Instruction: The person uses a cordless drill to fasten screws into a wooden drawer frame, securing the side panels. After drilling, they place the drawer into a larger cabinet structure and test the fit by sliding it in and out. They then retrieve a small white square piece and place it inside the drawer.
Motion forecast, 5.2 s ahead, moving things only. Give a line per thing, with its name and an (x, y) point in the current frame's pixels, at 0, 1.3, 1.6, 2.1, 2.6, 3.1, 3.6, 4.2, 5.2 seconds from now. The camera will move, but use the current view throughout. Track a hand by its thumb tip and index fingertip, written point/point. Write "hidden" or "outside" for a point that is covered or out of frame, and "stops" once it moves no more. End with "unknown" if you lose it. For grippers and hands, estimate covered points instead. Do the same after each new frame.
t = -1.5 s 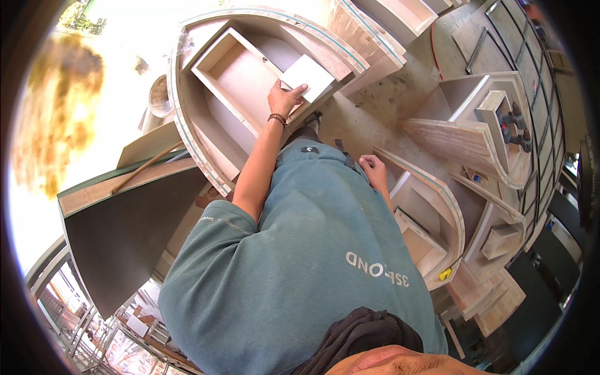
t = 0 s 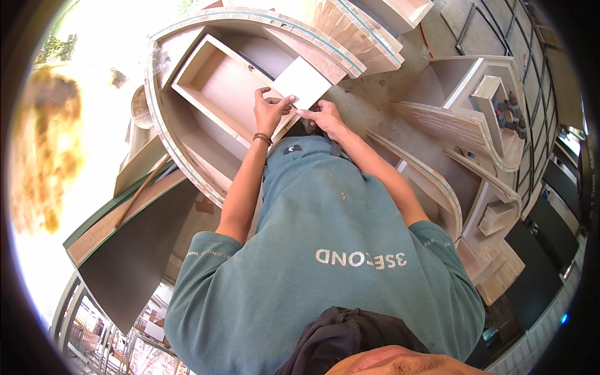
small white square panel: (301, 83) (304, 82) (301, 85) (317, 88) (415, 45) (385, 30) (386, 26) (380, 29) outside
left hand: (292, 97)/(270, 91) (295, 97)/(271, 91) (292, 98)/(264, 88) (300, 80)/(295, 75) (350, 43)/(344, 40) (381, 18)/(375, 5) (388, 13)/(373, 2) (384, 15)/(371, 3) outside
right hand: (299, 113)/(305, 109) (303, 107)/(309, 106) (309, 103)/(310, 103) (333, 103)/(331, 99) (422, 62)/(416, 62) (396, 40)/(391, 42) (400, 34)/(393, 39) (390, 38)/(384, 40) outside/(375, 1)

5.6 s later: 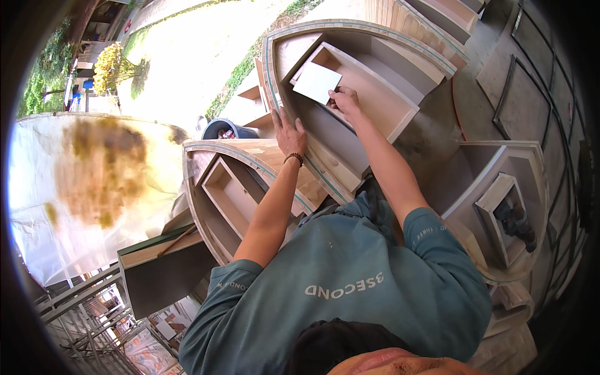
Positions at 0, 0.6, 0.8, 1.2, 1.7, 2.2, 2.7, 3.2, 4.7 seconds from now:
small white square panel: (317, 82) (307, 78) (307, 78) (328, 62) (332, 54) (332, 55) (332, 54) (360, 62) (386, 86)
right hand: (327, 92)/(327, 94) (315, 88)/(319, 89) (315, 88)/(319, 90) (333, 74)/(333, 81) (341, 63)/(338, 68) (336, 58)/(337, 69) (336, 57)/(337, 69) (362, 70)/(359, 75) (384, 105)/(377, 106)

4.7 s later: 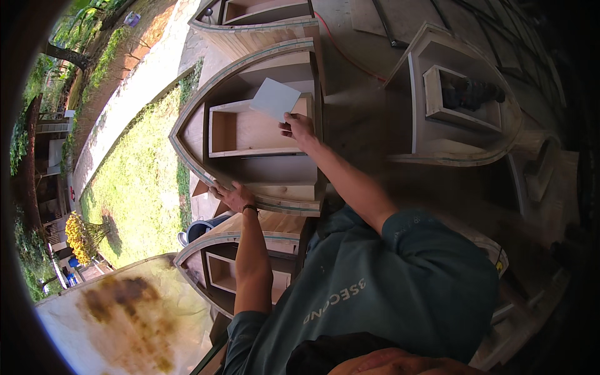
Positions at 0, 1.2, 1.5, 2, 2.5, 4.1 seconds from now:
small white square panel: (276, 99) (480, 143) (475, 130) (458, 135) (462, 135) (482, 139)
left hand: (232, 182)/(213, 181) (270, 170)/(249, 165) (273, 180)/(252, 179) (298, 189)/(274, 189) (350, 191)/(341, 171) (371, 144)/(367, 145)
right hand: (286, 114)/(282, 119) (482, 152)/(482, 154) (483, 138)/(485, 133) (466, 136)/(465, 133) (467, 137)/(467, 132) (436, 208)/(436, 208)

